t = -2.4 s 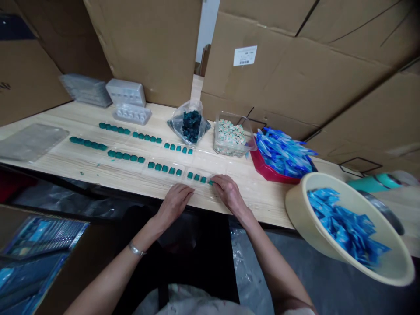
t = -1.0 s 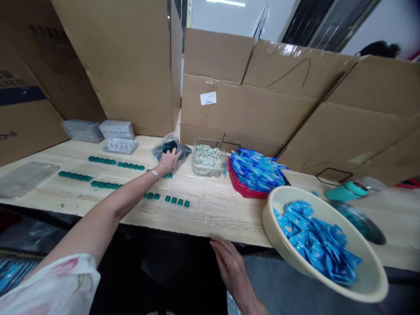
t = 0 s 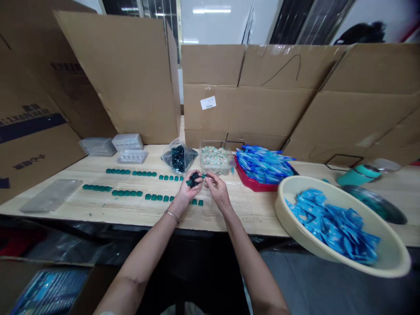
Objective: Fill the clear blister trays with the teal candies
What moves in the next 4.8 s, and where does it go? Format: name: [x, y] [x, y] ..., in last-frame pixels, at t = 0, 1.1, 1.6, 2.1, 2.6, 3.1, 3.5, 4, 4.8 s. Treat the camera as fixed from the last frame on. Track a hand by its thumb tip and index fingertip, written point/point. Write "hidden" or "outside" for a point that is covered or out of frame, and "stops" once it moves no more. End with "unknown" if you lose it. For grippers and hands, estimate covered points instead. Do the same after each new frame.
handful of teal candies: [193, 180] [194, 201] [189, 204] [178, 203] [169, 204] [175, 193] [180, 192] [185, 189] [180, 191]
teal square candy: [203, 176] [204, 189] [195, 191] [188, 183] [188, 180] hidden hidden hidden [188, 180]
left hand: [197, 171]/[197, 173] [202, 191]/[202, 191] [195, 194]/[195, 195] [184, 192]/[186, 192] [174, 193]/[177, 192] [176, 185]/[176, 186] [181, 182]/[181, 184] [185, 179]/[185, 182] [185, 180]/[185, 183]
right hand: [206, 178]/[205, 172] [206, 192]/[206, 185] [199, 192]/[196, 191] [192, 184]/[189, 182] [191, 180]/[189, 184] [176, 191]/[173, 186] [178, 189]/[176, 188] [186, 184]/[185, 186] [209, 174]/[208, 174]

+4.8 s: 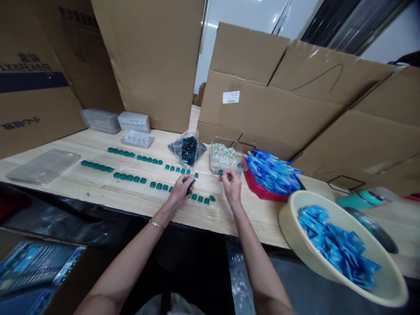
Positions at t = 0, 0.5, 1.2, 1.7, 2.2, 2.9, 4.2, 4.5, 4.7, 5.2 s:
handful of teal candies: [189, 186] [197, 183] [182, 195] [190, 187] [198, 184] [202, 189] [193, 196] [192, 194] [190, 191] [193, 196]
teal square candy: [220, 172] [204, 181] [202, 177] stops
left hand: [197, 176]/[195, 178] [204, 182]/[204, 184] [187, 182]/[189, 185] [192, 175]/[196, 177] [207, 181]/[205, 183] [210, 184]/[208, 188] [202, 185]/[203, 186] [200, 184]/[201, 185] [196, 180]/[197, 181] [201, 186]/[201, 187]
right hand: [222, 173]/[221, 173] [208, 182]/[205, 177] [200, 177]/[198, 178] [196, 183]/[197, 180] [210, 183]/[209, 180] [214, 186]/[213, 182] [208, 178]/[203, 178] unknown

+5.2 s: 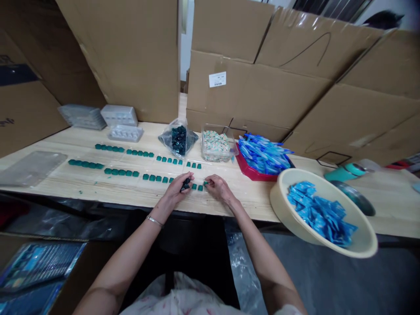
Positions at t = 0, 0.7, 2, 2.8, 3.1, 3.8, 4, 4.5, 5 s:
handful of teal candies: [186, 184] [197, 184] [191, 179] [201, 178] [198, 175] [201, 176] [202, 176] [200, 179] [200, 182]
teal square candy: [206, 183] [206, 177] [204, 167] stops
teal square candy: hidden hidden hidden hidden [208, 174] [222, 168] [211, 170] [207, 174] [206, 173]
left hand: [192, 174]/[193, 175] [205, 176]/[203, 180] [191, 167]/[194, 171] [200, 166]/[203, 170] [207, 170]/[206, 170] unknown
right hand: [207, 184]/[204, 181] [206, 180]/[205, 176] [194, 184]/[191, 179] [206, 175]/[210, 173] [211, 173]/[215, 170] [223, 168]/[225, 165] [216, 170]/[216, 165] [210, 175]/[208, 172] [209, 178]/[206, 173]

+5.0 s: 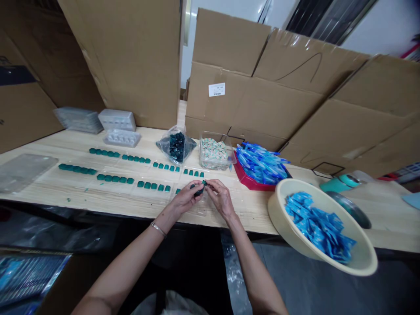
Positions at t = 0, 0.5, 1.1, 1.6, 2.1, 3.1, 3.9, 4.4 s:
handful of teal candies: [198, 191] [192, 191] [195, 189] [204, 190] [214, 191] [202, 198] [200, 197] [209, 194]
teal square candy: hidden hidden hidden [211, 183] [223, 187] [222, 185] [216, 186] [218, 185]
left hand: [204, 186]/[202, 184] [196, 185]/[196, 185] [198, 180]/[199, 182] [209, 182]/[209, 182] [224, 189]/[222, 185] [208, 193]/[207, 192] [202, 190]/[206, 190] [212, 186]/[213, 187]
right hand: [207, 187]/[203, 182] [209, 176]/[205, 175] [201, 182]/[200, 181] [213, 184]/[211, 184] [224, 187]/[222, 186] [224, 185]/[221, 183] [218, 187]/[213, 188] [215, 193]/[213, 191]

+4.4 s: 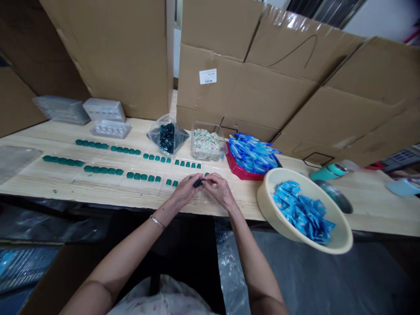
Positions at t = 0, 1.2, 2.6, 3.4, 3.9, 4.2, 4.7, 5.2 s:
handful of teal candies: [198, 183] [208, 182] [199, 178] [203, 179] [206, 179] [205, 180] [208, 185] [208, 184]
left hand: [201, 175]/[202, 176] [216, 182]/[218, 180] [208, 176]/[211, 177] [214, 181]/[215, 175] [214, 183]/[214, 176] [213, 184]/[214, 178] [212, 187]/[218, 181] [215, 186]/[220, 184]
right hand: [204, 182]/[202, 180] [219, 176]/[216, 176] [214, 177]/[211, 175] [218, 178]/[217, 176] [219, 181]/[215, 178] [217, 182]/[215, 181] [220, 183]/[219, 183] [219, 183]/[218, 182]

